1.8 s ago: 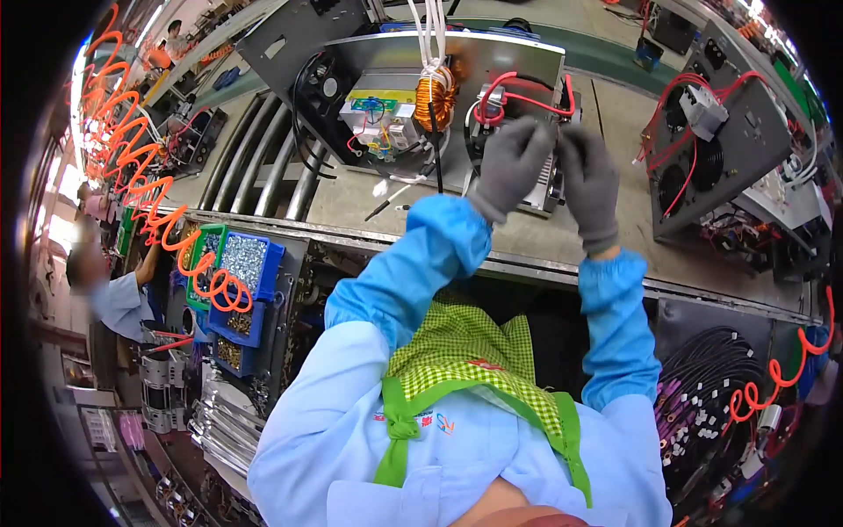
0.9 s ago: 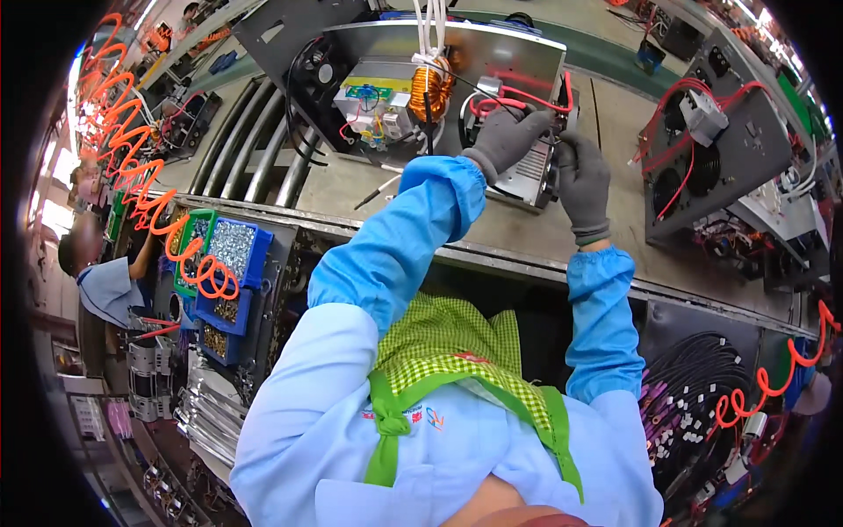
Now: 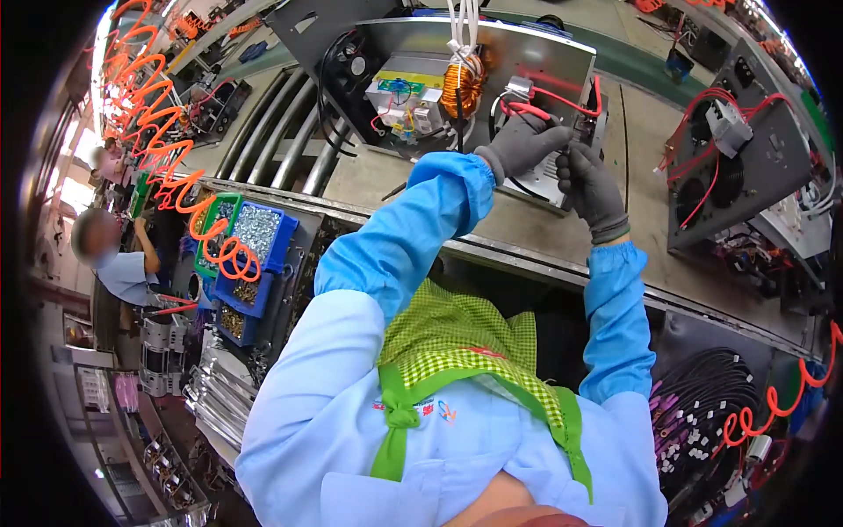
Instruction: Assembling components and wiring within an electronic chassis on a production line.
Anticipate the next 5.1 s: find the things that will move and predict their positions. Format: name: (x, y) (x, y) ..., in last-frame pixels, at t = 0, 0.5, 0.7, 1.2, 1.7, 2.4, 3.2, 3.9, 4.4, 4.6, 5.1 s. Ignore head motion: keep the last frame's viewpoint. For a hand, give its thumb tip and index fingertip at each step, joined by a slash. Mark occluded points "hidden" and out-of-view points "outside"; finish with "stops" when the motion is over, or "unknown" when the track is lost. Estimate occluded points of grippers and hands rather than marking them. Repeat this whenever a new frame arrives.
thin black wire with white connector: (569, 142) (553, 66) (553, 65) (536, 135) (524, 129) (526, 129) (529, 134) (531, 134) (532, 130) (537, 132) (540, 132)
left hand: (569, 134)/(565, 142) (573, 102)/(566, 112) (568, 102)/(558, 113) (556, 130)/(552, 130) (533, 144)/(540, 130) (541, 132)/(546, 128) (552, 134)/(553, 131) (559, 130)/(562, 131) (558, 131)/(558, 126) stops
right hand: (576, 150)/(562, 144) (580, 124)/(568, 122) (572, 123)/(557, 119) (554, 141)/(538, 133) (562, 138)/(551, 135) (566, 135)/(557, 132) (570, 135)/(561, 133) stops

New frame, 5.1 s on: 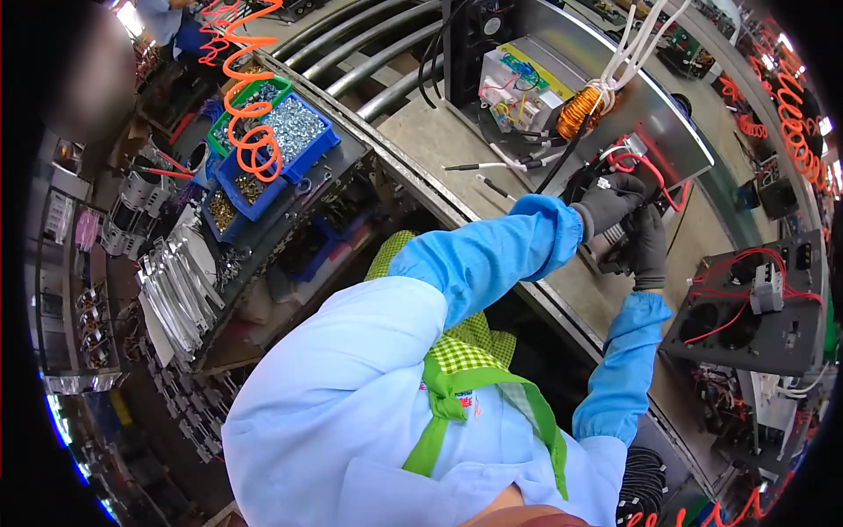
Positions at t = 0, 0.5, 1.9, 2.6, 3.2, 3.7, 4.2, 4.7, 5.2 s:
pneumatic screwdriver: hidden hidden hidden hidden outside (643, 421) (678, 321) (672, 304) (671, 293)
thin black wire with white connector: (619, 188) (599, 188) hidden hidden hidden hidden hidden hidden hidden
left hand: (642, 198)/(643, 192) (634, 196)/(641, 187) (611, 187)/(625, 175) (605, 317)/(611, 316) (623, 514)/(666, 484) (610, 406)/(637, 379) (626, 188)/(636, 181) (633, 186)/(633, 183) (637, 185)/(636, 186)
right hand: (646, 208)/(637, 203) (642, 207)/(633, 202) (617, 332)/(632, 315) outside (711, 526)/(712, 515) (620, 436)/(645, 416) (654, 340)/(679, 342) (650, 327)/(676, 329) (650, 312)/(676, 306)

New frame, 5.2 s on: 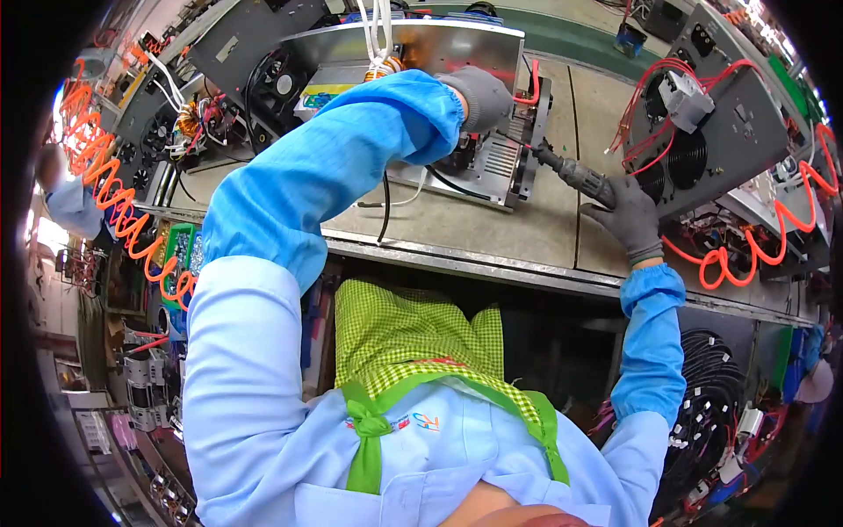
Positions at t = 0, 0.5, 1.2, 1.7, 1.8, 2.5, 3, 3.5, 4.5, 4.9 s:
pneumatic screwdriver: (584, 179) (579, 175) (671, 459) (681, 447) (683, 441) (690, 435) (690, 435) (690, 435) (690, 435) hidden
small black component with thin lead: hidden hidden hidden hidden hidden hidden hidden hidden (492, 287) (421, 256)
left hand: (477, 111)/(481, 112) (474, 111)/(478, 112) (473, 100)/(487, 106) (480, 108)/(491, 109) (478, 107)/(489, 108) (465, 111)/(485, 103) (577, 225)/(615, 208) (649, 402)/(699, 382) (468, 316)/(514, 288) (426, 246)/(438, 247)
right hand: (586, 210)/(609, 185) (586, 203)/(607, 181) (666, 466)/(686, 451) (701, 422)/(703, 414) (697, 417)/(700, 414) (715, 439)/(721, 436) (720, 498)/(717, 500) (728, 510)/(733, 500) (645, 365)/(643, 354) (651, 342)/(652, 330)

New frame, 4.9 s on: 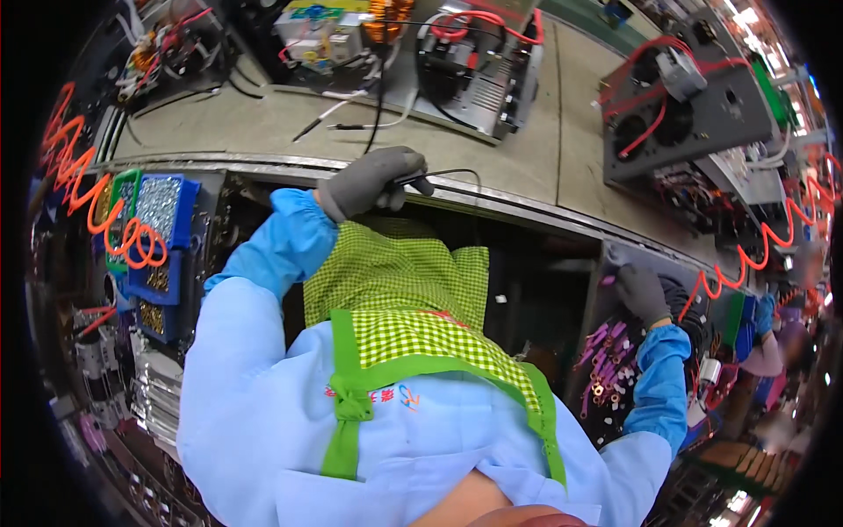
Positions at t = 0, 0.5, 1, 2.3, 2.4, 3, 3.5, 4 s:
thick black cable with purple-sleeved ring lug: (630, 281) (493, 175) (466, 173) (514, 98) (521, 95) (538, 105) (577, 108) (664, 108)
small black component with thin lead: (411, 179) (446, 115) (455, 141) hidden hidden hidden hidden hidden
left hand: (420, 168)/(428, 172) (414, 110)/(439, 102) (449, 157)/(461, 127) (103, 185)/(101, 183) (118, 183)/(115, 182) (147, 175)/(142, 176) (117, 184)/(116, 187) (261, 180)/(298, 162)
right hand: (623, 284)/(622, 273) (495, 178)/(492, 187) (471, 171)/(467, 193) (510, 98)/(511, 60) (521, 100)/(522, 57) (535, 106)/(534, 74) (575, 111)/(575, 81) (660, 107)/(663, 82)

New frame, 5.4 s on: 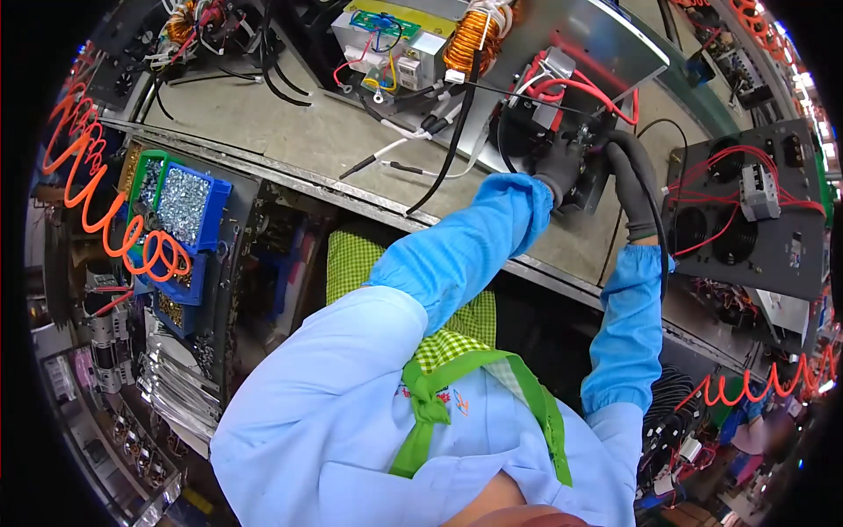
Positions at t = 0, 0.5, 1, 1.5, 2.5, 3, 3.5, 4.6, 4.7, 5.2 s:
thick black cable with purple-sleeved ring lug: (639, 169) (637, 168) (644, 148) (632, 152) (635, 166) (640, 167) (639, 162) (641, 151) (640, 150) (646, 142)
left hand: (579, 150)/(573, 134) (576, 145)/(575, 142) (583, 140)/(580, 138) (586, 154)/(590, 147) (587, 152)/(590, 147) (584, 156)/(587, 147) (583, 154)/(584, 147) (594, 166)/(593, 151) (583, 185)/(587, 167) (219, 287)/(221, 286)
right hand: (614, 150)/(612, 138) (611, 148)/(608, 136) (606, 120)/(604, 113) (600, 120)/(606, 112) (603, 124)/(610, 117) (603, 123)/(610, 114) (603, 122)/(608, 115) (609, 133)/(609, 121) (606, 133)/(605, 119) (610, 125)/(602, 120)

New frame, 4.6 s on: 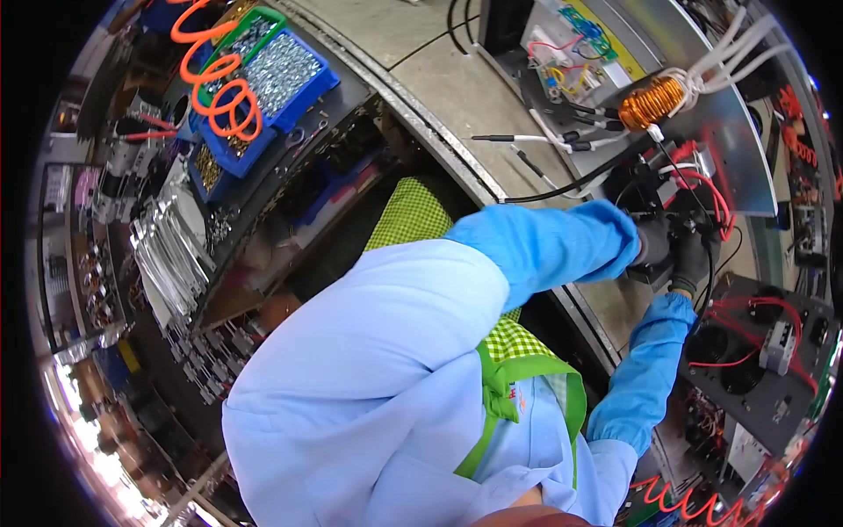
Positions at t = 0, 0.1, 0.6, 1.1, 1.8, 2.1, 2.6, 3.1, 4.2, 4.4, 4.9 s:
thick black cable with purple-sleeved ring lug: (709, 261) (709, 260) (716, 257) (700, 273) (700, 278) (701, 271) (691, 274) (689, 275) (692, 275) stops
small steel wrench: (306, 142) (306, 142) (306, 142) (463, 182) (653, 262) (647, 269) (631, 265) (616, 260) (612, 262) (658, 251) (623, 266)
left hand: (665, 251)/(670, 237) (656, 263)/(665, 250) (270, 170)/(272, 170) (279, 198)/(284, 173) (666, 270)/(658, 274) (640, 306)/(642, 270) (650, 295)/(641, 280) (604, 302)/(631, 248) (603, 303)/(631, 257) (659, 296)/(661, 263) (614, 305)/(632, 274)
right hand: (693, 231)/(697, 221) (691, 230)/(696, 218) (697, 226)/(693, 217) (699, 218)/(700, 213) (700, 225)/(698, 220) (701, 217)/(699, 214) stops

